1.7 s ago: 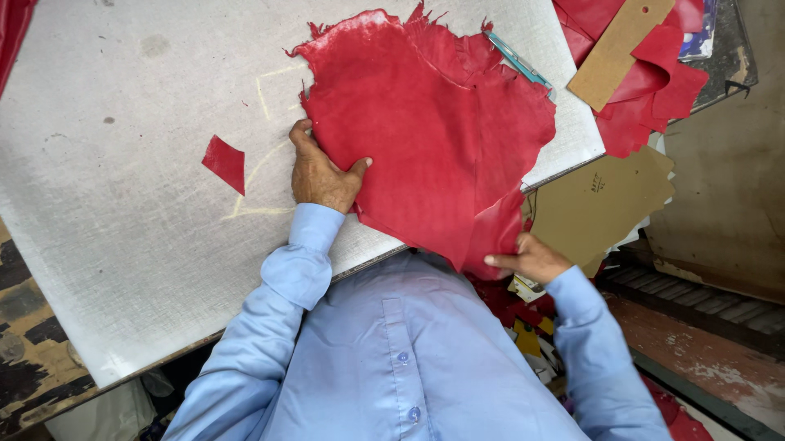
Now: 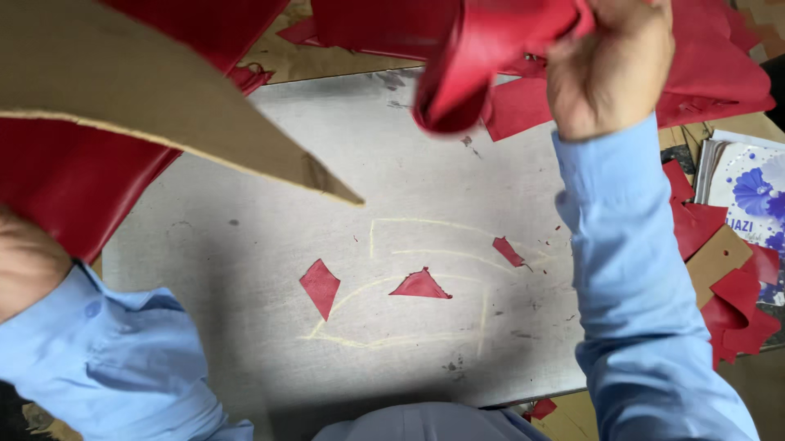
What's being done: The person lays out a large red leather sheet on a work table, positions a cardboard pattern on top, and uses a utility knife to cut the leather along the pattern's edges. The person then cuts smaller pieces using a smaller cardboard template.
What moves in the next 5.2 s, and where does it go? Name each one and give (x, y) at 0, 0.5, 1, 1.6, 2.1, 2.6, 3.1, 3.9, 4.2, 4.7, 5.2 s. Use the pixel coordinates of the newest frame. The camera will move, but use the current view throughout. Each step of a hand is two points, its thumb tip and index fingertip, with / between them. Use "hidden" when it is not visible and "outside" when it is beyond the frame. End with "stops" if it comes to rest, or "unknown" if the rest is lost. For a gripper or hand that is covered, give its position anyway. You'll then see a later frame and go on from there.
ragged red leather remnant: (491, 43) (649, 48) (649, 48) (649, 48) (649, 48) hidden hidden hidden hidden hidden hidden
large cardboard pattern: hidden (85, 52) (196, 125) (361, 233) stops
large red leather hide: (80, 165) (80, 165) (80, 165) (80, 165) (80, 165) (37, 207) (286, 306) (393, 231) (415, 220) (418, 417) (507, 152)
diamond-shaped red leather scrap: (320, 287) (320, 287) (320, 287) (344, 297) (393, 322) hidden hidden hidden hidden hidden hidden
triangular red leather scrap: (421, 287) (421, 287) (421, 287) (479, 276) (400, 309) hidden hidden hidden hidden hidden hidden
right hand: (595, 32)/(616, 15) (446, 162)/(449, 148) (428, 289)/(442, 255) (493, 284)/(478, 279) (396, 326)/(386, 301) (476, 401)/(455, 355) (396, 389)/(394, 349) (577, 272)/(587, 266) (567, 275)/(574, 249) (661, 372)/(660, 314) (637, 371)/(633, 323)

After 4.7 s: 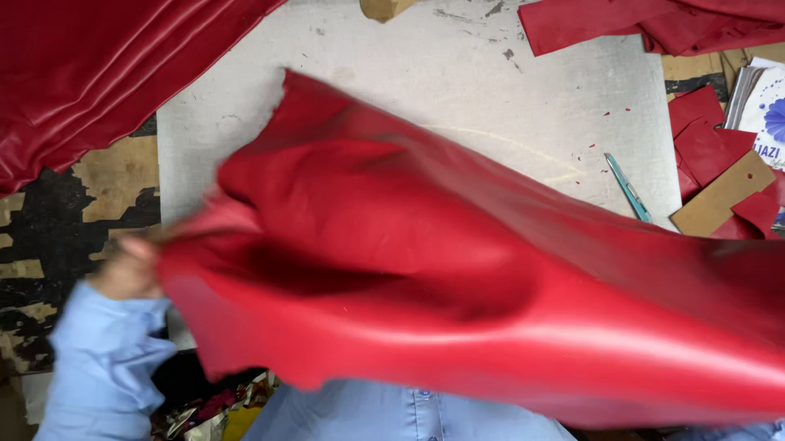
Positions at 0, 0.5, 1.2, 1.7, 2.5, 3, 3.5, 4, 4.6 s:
large red leather hide: (454, 276) (559, 58) (385, 185) (395, 208) (397, 276) (408, 303) (414, 285) (395, 202) (395, 202)
right hand: (684, 264)/(691, 214) (657, 272)/(661, 230) (594, 256)/(592, 262) (609, 238)/(609, 243) (597, 241)/(619, 252) (624, 273)/(637, 288) (610, 333)/(622, 346) (566, 362)/(581, 372) (419, 258)/(387, 215)

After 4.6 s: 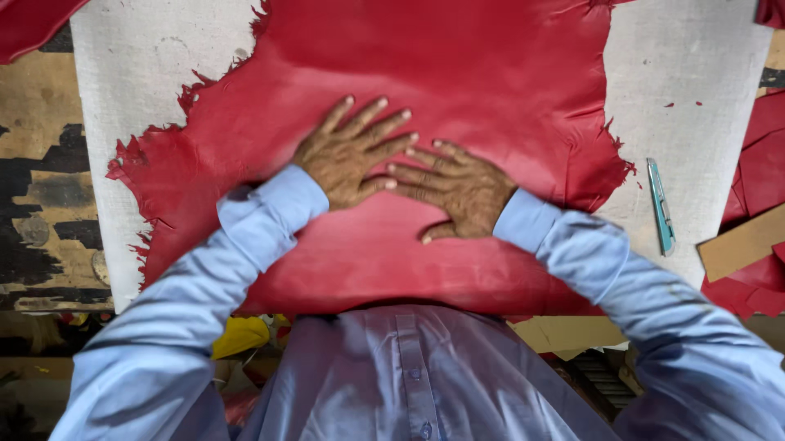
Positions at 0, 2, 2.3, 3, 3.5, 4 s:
large red leather hide: (405, 141) (431, 155) (417, 174) (536, 234) (372, 106) (405, 108)
left hand: (392, 187)/(414, 132) (413, 63)/(408, 47) (447, 168)/(452, 111) (327, 307)/(357, 286) (324, 391)/(337, 370) (256, 250)/(226, 241)
right hand: (424, 243)/(390, 180) (577, 299)/(632, 303) (521, 278)/(536, 264) outside (512, 219)/(550, 178) (600, 268)/(621, 257)

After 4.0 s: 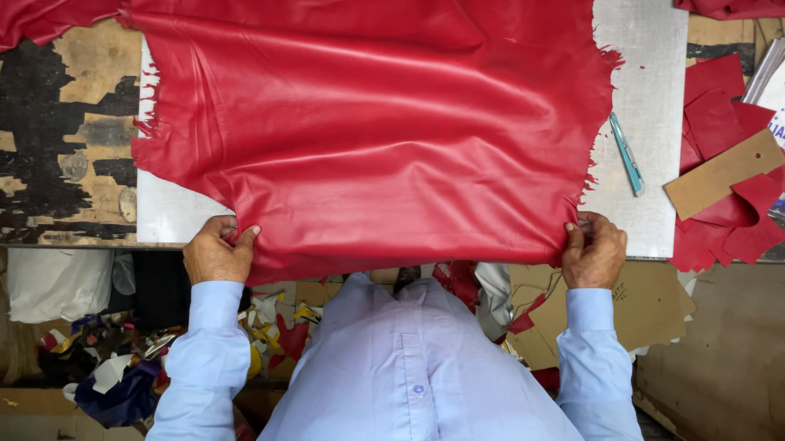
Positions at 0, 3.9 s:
large red leather hide: (386, 129) (296, 118)
right hand: (568, 229)/(583, 215) (329, 108)/(312, 49)

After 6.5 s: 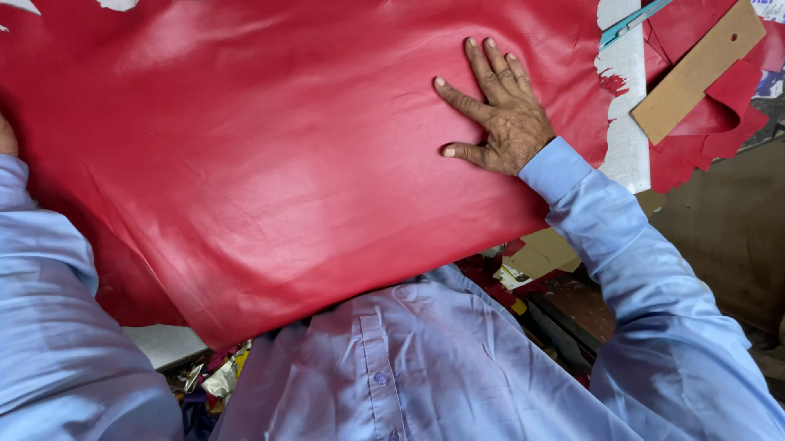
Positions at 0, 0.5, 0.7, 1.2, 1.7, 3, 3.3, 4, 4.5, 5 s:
large cardboard pattern: hidden hidden hidden hidden outside hidden hidden (327, 191) (355, 194) (356, 193)
right hand: (444, 161)/(435, 86) (423, 217)/(393, 142) (415, 284)/(374, 200) (406, 183)/(444, 102) (480, 133)/(514, 81) unknown

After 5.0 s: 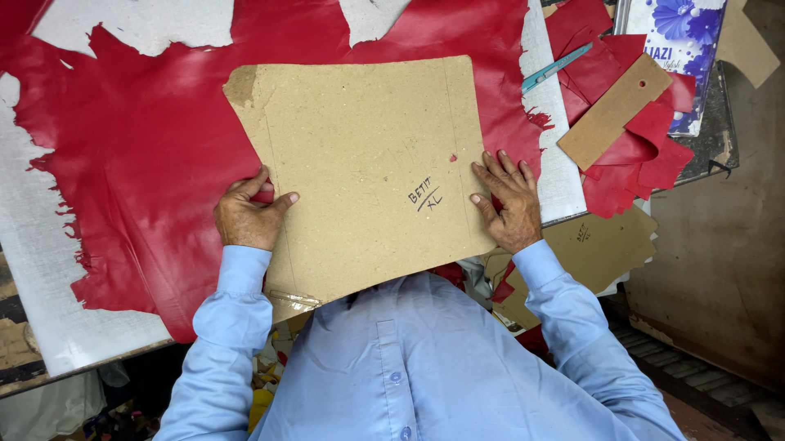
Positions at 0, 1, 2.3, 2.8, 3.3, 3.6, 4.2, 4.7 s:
large cardboard pattern: (364, 178) (381, 182) (306, 162) (306, 162) (306, 162) (326, 165) (328, 167) (367, 172)
large red leather hide: (202, 141) (202, 141) (214, 175) (227, 167) (216, 191) (216, 191) (216, 191) (307, 234)
left hand: (294, 198)/(264, 168) (301, 204)/(271, 178) (72, 195)/(36, 184) (36, 178)/(1, 165) (162, 253)/(136, 240) (235, 306)/(222, 280) (234, 310)/(212, 289) (253, 317)/(240, 299)
right hand: (469, 197)/(475, 166) (473, 198)/(475, 169) outside outside (348, 140)/(355, 105) (402, 253)/(408, 216) (411, 253)/(425, 222) (438, 259)/(440, 246)

